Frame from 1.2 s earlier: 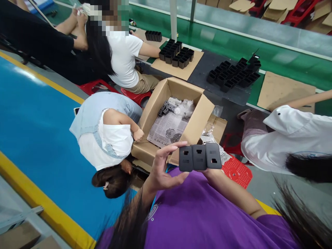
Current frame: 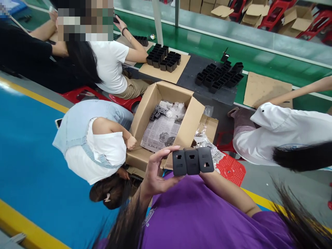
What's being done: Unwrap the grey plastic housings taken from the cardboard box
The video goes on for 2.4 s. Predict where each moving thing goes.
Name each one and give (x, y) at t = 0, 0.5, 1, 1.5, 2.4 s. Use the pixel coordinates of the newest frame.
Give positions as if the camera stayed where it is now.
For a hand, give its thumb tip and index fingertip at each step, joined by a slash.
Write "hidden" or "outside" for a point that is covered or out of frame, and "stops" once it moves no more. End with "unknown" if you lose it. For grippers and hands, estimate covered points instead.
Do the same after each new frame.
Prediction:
grey plastic housing: (179, 163) (180, 156) (173, 149) (168, 161) outside
pair of grey plastic housings: hidden hidden (197, 143) (184, 149) (181, 175)
left hand: (182, 177)/(168, 152) (185, 172)/(175, 143) (179, 158)/(168, 140) (167, 158)/(169, 150) outside/(148, 240)

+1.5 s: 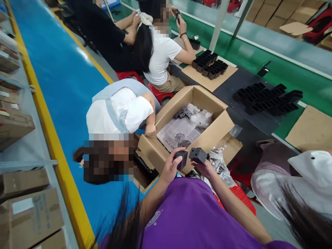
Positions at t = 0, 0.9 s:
grey plastic housing: (181, 160) (139, 231)
pair of grey plastic housings: (198, 156) (185, 179)
left hand: (181, 156)/(185, 150) (146, 239)/(144, 218)
right hand: (198, 159)/(195, 154) (183, 183)/(180, 178)

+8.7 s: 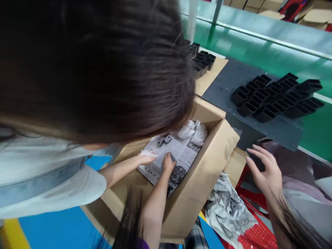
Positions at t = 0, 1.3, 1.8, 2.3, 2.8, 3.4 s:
grey plastic housing: (172, 158) hidden hidden hidden (164, 194) (164, 194)

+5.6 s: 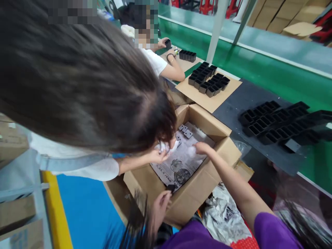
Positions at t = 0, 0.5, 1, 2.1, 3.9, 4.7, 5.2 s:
grey plastic housing: (171, 188) (171, 188) (171, 188) (171, 188) (171, 188) (175, 189) (178, 189)
clear plastic wrap: hidden (165, 180) (164, 178) (174, 188) (160, 195) (165, 201) (169, 206)
crumpled newspaper: (223, 216) (223, 216) (223, 216) (223, 216) (226, 215) (226, 212) (219, 203)
left hand: (171, 191)/(174, 187) (160, 181)/(161, 176) (160, 183)/(160, 172) (170, 202)/(180, 186) (165, 184)/(163, 185) unknown

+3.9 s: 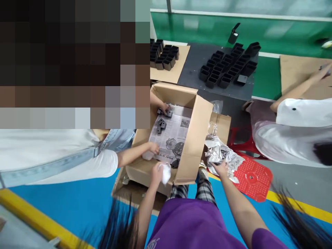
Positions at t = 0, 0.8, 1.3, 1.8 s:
grey plastic housing: (175, 164) (176, 161) (176, 158) (196, 168)
clear plastic wrap: (165, 172) (168, 171) (171, 171) (183, 183)
crumpled newspaper: (222, 158) (222, 156) (210, 150) (210, 145)
right hand: (209, 160)/(224, 159) (212, 154)/(215, 153) (208, 148)/(216, 139) (197, 175)/(197, 156)

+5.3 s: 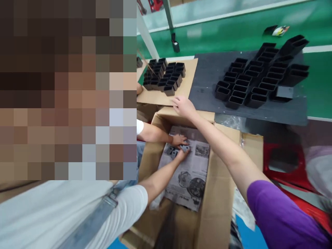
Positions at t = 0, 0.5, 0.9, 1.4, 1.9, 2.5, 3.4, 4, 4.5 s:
set of three grey plastic housings: (174, 151) (174, 151) (180, 151) (181, 176) hidden hidden hidden hidden hidden
clear plastic wrap: hidden hidden hidden (186, 205) outside hidden hidden hidden hidden
right hand: (176, 107)/(171, 103) (204, 141)/(201, 141) (203, 142)/(199, 142) (194, 185)/(183, 166) outside unknown

